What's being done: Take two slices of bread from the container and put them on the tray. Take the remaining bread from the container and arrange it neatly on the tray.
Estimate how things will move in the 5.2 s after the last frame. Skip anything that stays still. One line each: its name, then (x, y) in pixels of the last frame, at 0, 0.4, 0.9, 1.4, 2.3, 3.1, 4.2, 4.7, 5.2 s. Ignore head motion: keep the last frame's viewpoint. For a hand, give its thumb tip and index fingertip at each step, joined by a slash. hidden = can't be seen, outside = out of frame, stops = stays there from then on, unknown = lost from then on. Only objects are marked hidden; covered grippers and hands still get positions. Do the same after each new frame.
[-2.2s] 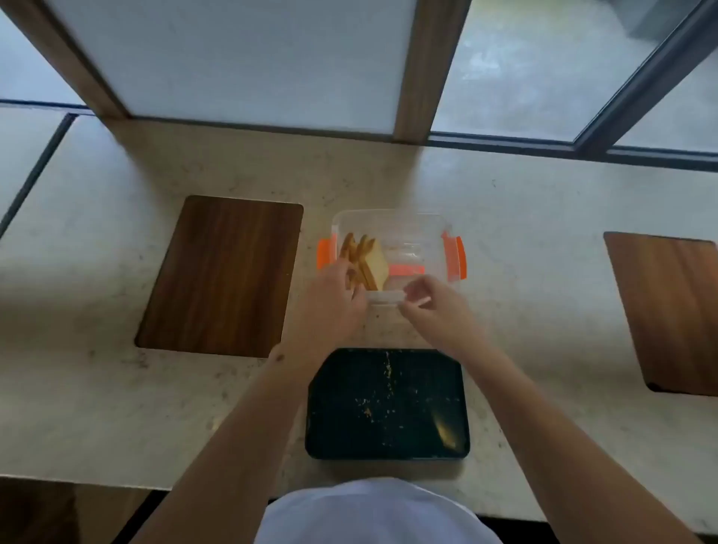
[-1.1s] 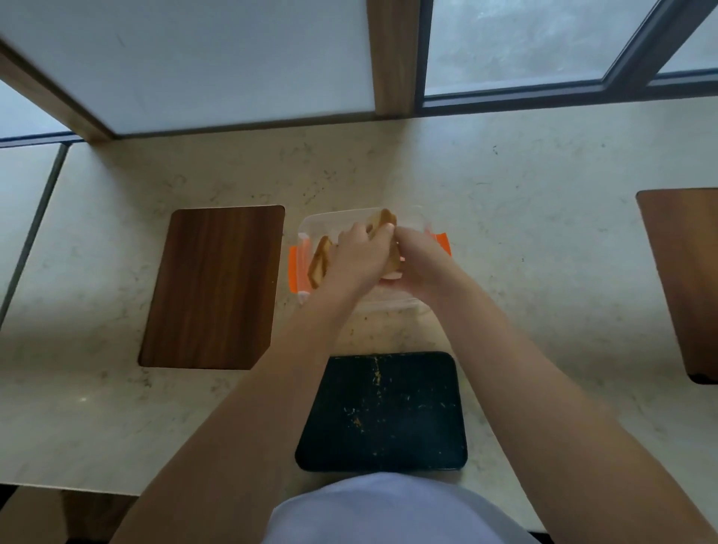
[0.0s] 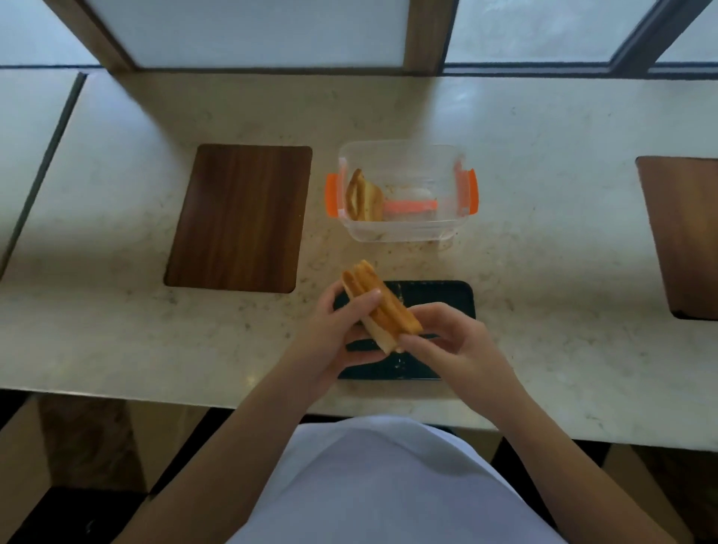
slice of bread: (390, 303) (369, 314) (359, 306) stops
slice of bread: (371, 314) (288, 330) (279, 334) (296, 325) (353, 330) (355, 352) stops
slice of bread: (370, 201) (370, 201) (370, 201) (370, 201) (370, 201) (370, 201) (370, 201) (378, 208) (374, 215)
left hand: (382, 300)/(372, 287) (296, 315)/(293, 312) (280, 316)/(273, 313) (299, 309)/(292, 304) (345, 334)/(326, 308) (333, 358)/(325, 327) (361, 304)/(354, 283) (399, 134)/(375, 167) (389, 179)/(393, 181)
right hand: (401, 338)/(395, 317) (391, 308)/(389, 307) (386, 303)/(391, 300) (387, 301)/(388, 295) (385, 326)/(381, 313) (385, 346)/(382, 338) (386, 293)/(397, 310) (377, 176)/(373, 191) (391, 188)/(385, 200)

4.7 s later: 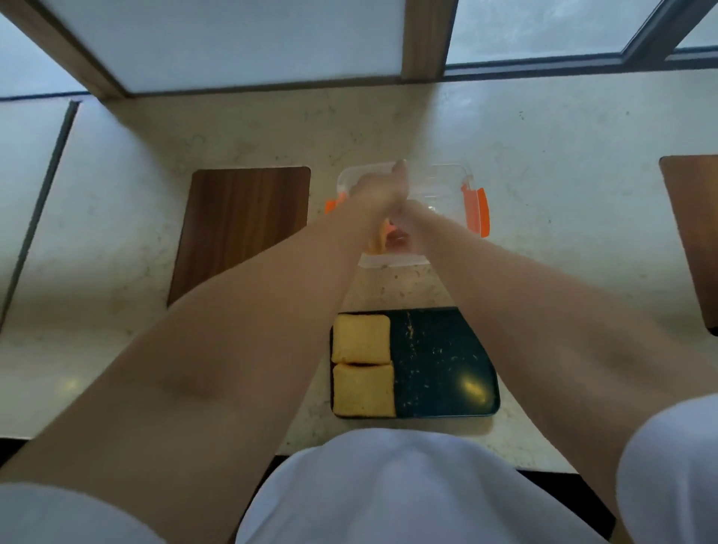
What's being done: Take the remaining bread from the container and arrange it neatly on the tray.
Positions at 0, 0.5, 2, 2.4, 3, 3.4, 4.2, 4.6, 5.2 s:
slice of bread: (380, 233) (378, 239) (458, 337) stops
slice of bread: hidden hidden (363, 359) (373, 362) (391, 370) (418, 376) (456, 388) stops
left hand: (398, 160)/(375, 193) (391, 202)/(394, 205) (355, 357)/(345, 346) (362, 361)/(352, 347) (379, 371)/(371, 355) (406, 388)/(387, 353) (430, 382)/(424, 375) (433, 384)/(426, 379) (438, 384)/(426, 362)
right hand: (377, 202)/(374, 219) (393, 214)/(387, 227) (468, 354)/(470, 356) (465, 356)/(466, 357) (467, 361)/(461, 364) (450, 380)/(449, 374) (491, 379)/(485, 375) (489, 377)/(488, 364) (471, 406)/(472, 406)

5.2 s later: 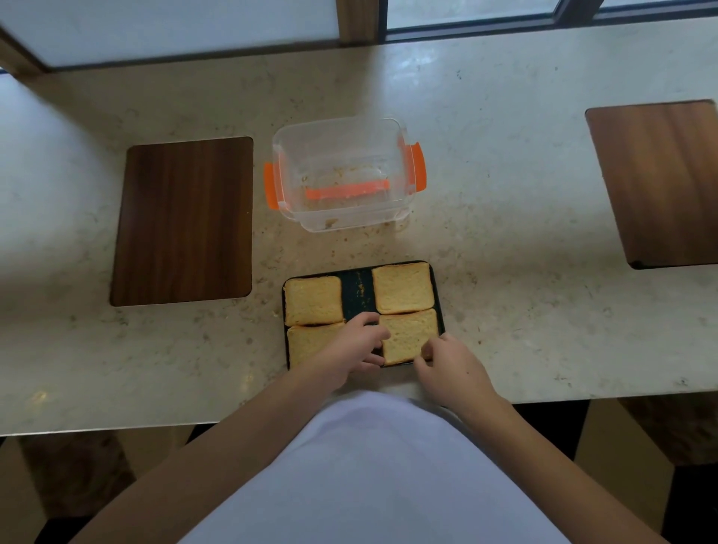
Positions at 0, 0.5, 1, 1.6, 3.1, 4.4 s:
slice of bread: (313, 301) (313, 301) (304, 300) (314, 297) (327, 297) (326, 298)
slice of bread: (312, 345) (312, 345) (312, 345) (312, 345) (332, 348) (339, 349)
left hand: (387, 334)/(377, 316) (379, 329)/(372, 315) (288, 313)/(294, 315) (308, 304)/(306, 309) (309, 346)/(307, 346) (307, 311)/(307, 308)
right hand: (419, 351)/(422, 352) (396, 339)/(397, 331) (329, 310)/(340, 299) (339, 306)/(351, 299) (354, 346)/(362, 355) (344, 323)/(353, 325)

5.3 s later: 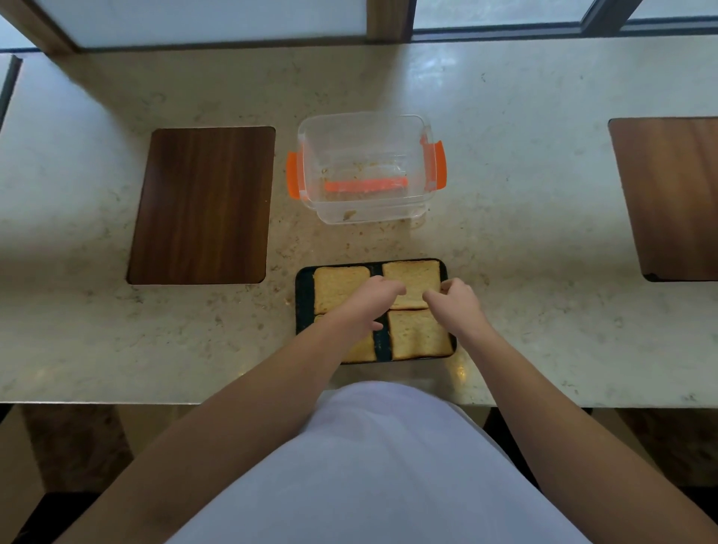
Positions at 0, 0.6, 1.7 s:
left hand: (401, 290)/(390, 282) (397, 304)/(384, 304) (401, 292)/(382, 289)
right hand: (426, 293)/(444, 284) (432, 315)/(444, 308) (424, 304)/(432, 310)

